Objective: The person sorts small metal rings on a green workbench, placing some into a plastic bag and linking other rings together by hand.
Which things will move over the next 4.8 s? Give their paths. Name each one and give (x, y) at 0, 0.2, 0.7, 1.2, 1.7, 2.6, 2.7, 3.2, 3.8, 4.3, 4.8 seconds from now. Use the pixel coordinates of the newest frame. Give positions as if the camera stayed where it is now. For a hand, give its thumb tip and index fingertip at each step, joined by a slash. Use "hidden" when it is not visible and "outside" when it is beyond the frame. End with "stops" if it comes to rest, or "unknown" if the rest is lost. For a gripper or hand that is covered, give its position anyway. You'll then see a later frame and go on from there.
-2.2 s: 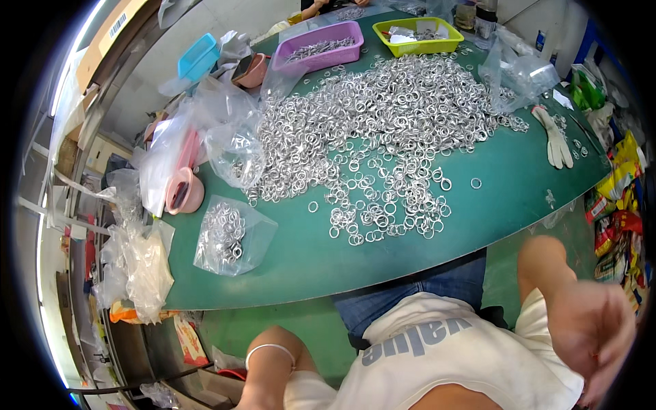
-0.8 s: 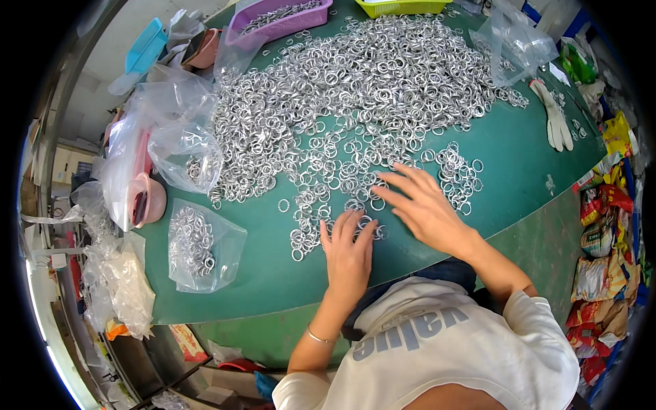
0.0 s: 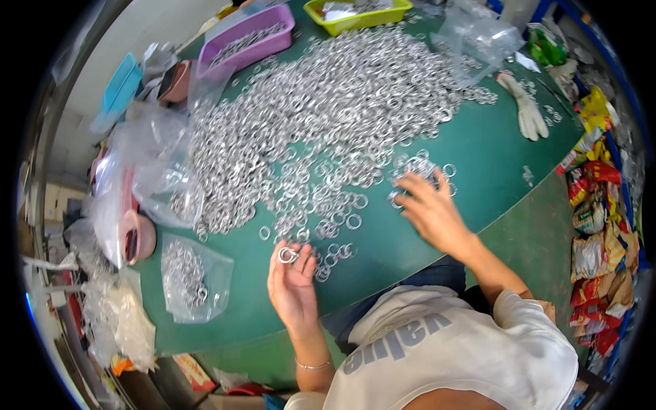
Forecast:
small bunch of linked silver rings: (288, 255) (295, 267) (325, 271) hidden hidden hidden hidden (262, 298) stops
left hand: (277, 261)/(282, 241) (285, 266)/(290, 247) (326, 270)/(326, 250) (282, 284)/(269, 273) (270, 293)/(263, 277) (294, 284)/(278, 275) (295, 280)/(277, 269) (304, 263)/(294, 251) (265, 259)/(263, 248) (281, 273)/(272, 260) (315, 274)/(301, 267)
right hand: (408, 215)/(400, 202) (409, 210)/(402, 204) (379, 217)/(373, 214) (358, 226)/(345, 213) (354, 240)/(334, 229) (310, 249)/(290, 230) (306, 250)/(287, 234) (375, 203)/(374, 192) (347, 245)/(336, 231) (312, 260)/(311, 256) (364, 247)/(357, 227)

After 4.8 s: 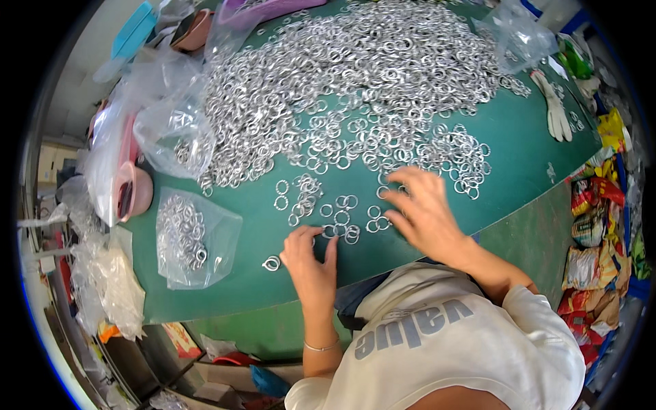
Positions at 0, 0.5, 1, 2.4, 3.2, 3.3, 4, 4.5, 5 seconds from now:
left hand: (333, 241)/(320, 231) (377, 238)/(367, 226) (416, 194)/(410, 153) (344, 184)/(340, 161) (353, 202)/(354, 179) (357, 205)/(359, 178) (378, 193)/(379, 190) (380, 200)/(389, 196) (383, 208)/(387, 201)
right hand: (393, 216)/(390, 193) (379, 223)/(379, 185) (479, 163)/(475, 157) (462, 168)/(463, 164) (448, 179)/(447, 168) (436, 182)/(435, 171) (441, 174)/(430, 169) (410, 198)/(406, 197) (417, 203)/(411, 198)

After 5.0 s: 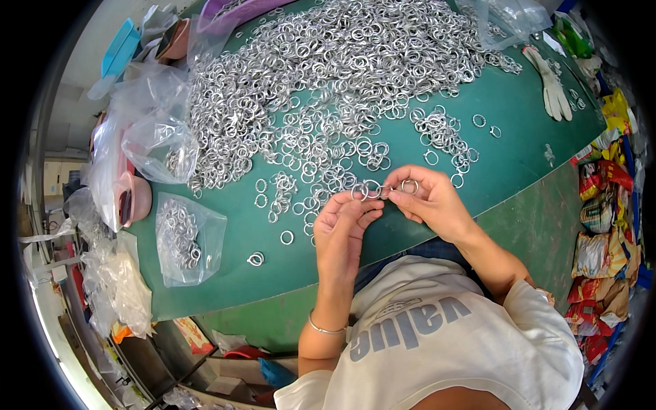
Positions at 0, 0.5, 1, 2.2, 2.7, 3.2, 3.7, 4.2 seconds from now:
tangled cluster of silver rings: (370, 190) (375, 198) (381, 205) (381, 205) (382, 211) (379, 215) (396, 212) (410, 219)
left hand: (355, 201)/(359, 193) (370, 208)/(362, 186) (371, 216)/(366, 202) (381, 220)/(369, 192) (367, 215)/(372, 200) (365, 215)/(368, 201) (387, 221)/(381, 204) (397, 226)/(393, 212)
right hand: (390, 194)/(385, 189) (392, 197)/(384, 188) (393, 206)/(397, 201) (393, 204)/(395, 204) (391, 209)/(391, 219) (390, 207)/(403, 222) (401, 201)/(405, 224) (421, 208)/(422, 226)

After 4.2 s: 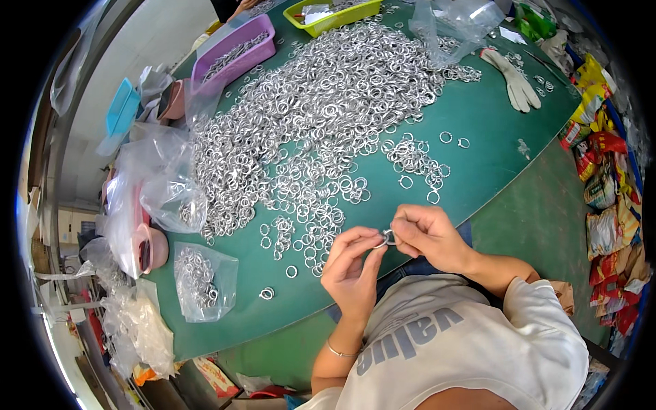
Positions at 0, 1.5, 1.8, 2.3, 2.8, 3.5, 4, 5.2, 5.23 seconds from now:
left hand: (379, 246)/(372, 235) (373, 243)/(374, 234) (373, 243)/(369, 227) (376, 249)/(371, 233) (381, 254)/(374, 249) (388, 253)/(383, 241) (378, 253)/(375, 240) (383, 259)/(387, 245) (382, 260)/(387, 245)
right hand: (392, 226)/(398, 242) (394, 238)/(397, 242) (400, 234)/(388, 229) (400, 229)/(392, 231) (400, 228)/(395, 232) (392, 238)/(394, 238) (396, 232)/(396, 232) (398, 230)/(395, 248) (397, 232)/(395, 251)

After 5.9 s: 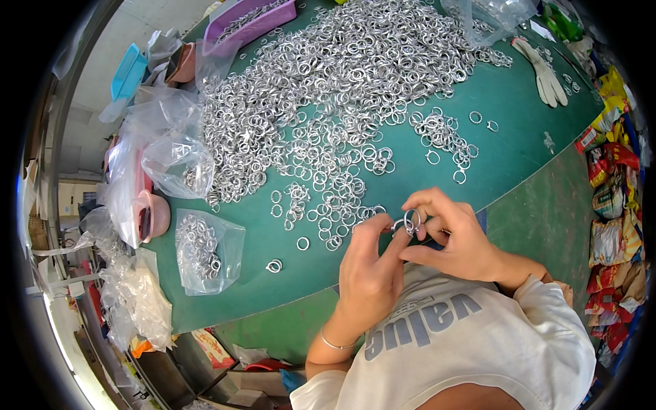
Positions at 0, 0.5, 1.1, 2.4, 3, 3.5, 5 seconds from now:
tangled cluster of silver rings: (409, 222) (401, 224) (405, 227) (410, 231) (410, 236) (368, 220) (397, 210)
left hand: (395, 248)/(403, 227) (389, 240)/(395, 228) (392, 248)/(399, 239) (405, 248)/(409, 237) (403, 244)/(398, 220) (361, 220)/(370, 202) (388, 210)/(396, 213)
right hand: (408, 237)/(411, 216) (411, 235)/(403, 219) (418, 230)/(407, 230) (413, 222)/(413, 223) (420, 223)/(415, 228) (411, 190)/(407, 199) (406, 203)/(400, 200)

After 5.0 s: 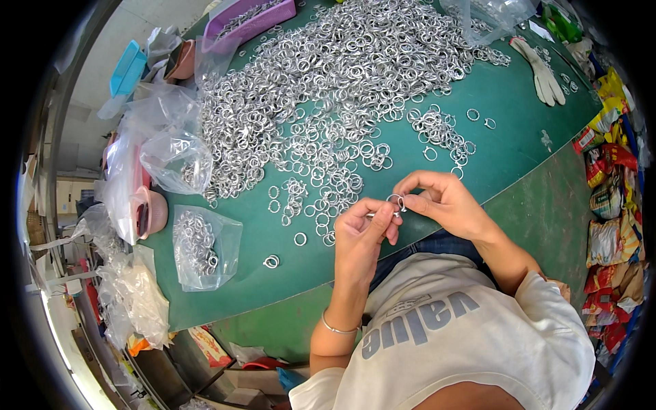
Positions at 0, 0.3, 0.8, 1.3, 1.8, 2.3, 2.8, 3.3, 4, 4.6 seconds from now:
tangled cluster of silver rings: (395, 205) (391, 207) (394, 210) (394, 209) (379, 200) (393, 198) (366, 205) (367, 195) (398, 213) (396, 210)
single silver ring: hidden hidden hidden hidden (407, 184) (399, 167) stops
left hand: (385, 205)/(393, 208) (382, 207)/(389, 208) (384, 211)/(393, 212) (380, 205)/(392, 208) (369, 197)/(381, 199) (386, 201)/(395, 201) (379, 205)/(374, 183) (368, 200)/(365, 180) (393, 216)/(400, 200) (391, 211)/(396, 195)
right hand: (403, 198)/(397, 195) (407, 207)/(410, 205) (414, 213)/(412, 208) (408, 207)/(406, 204) (410, 179)/(408, 181) (425, 161)/(401, 171) (416, 186)/(396, 172) (412, 171)/(397, 156) (415, 169)/(416, 164) (414, 196)/(414, 193)

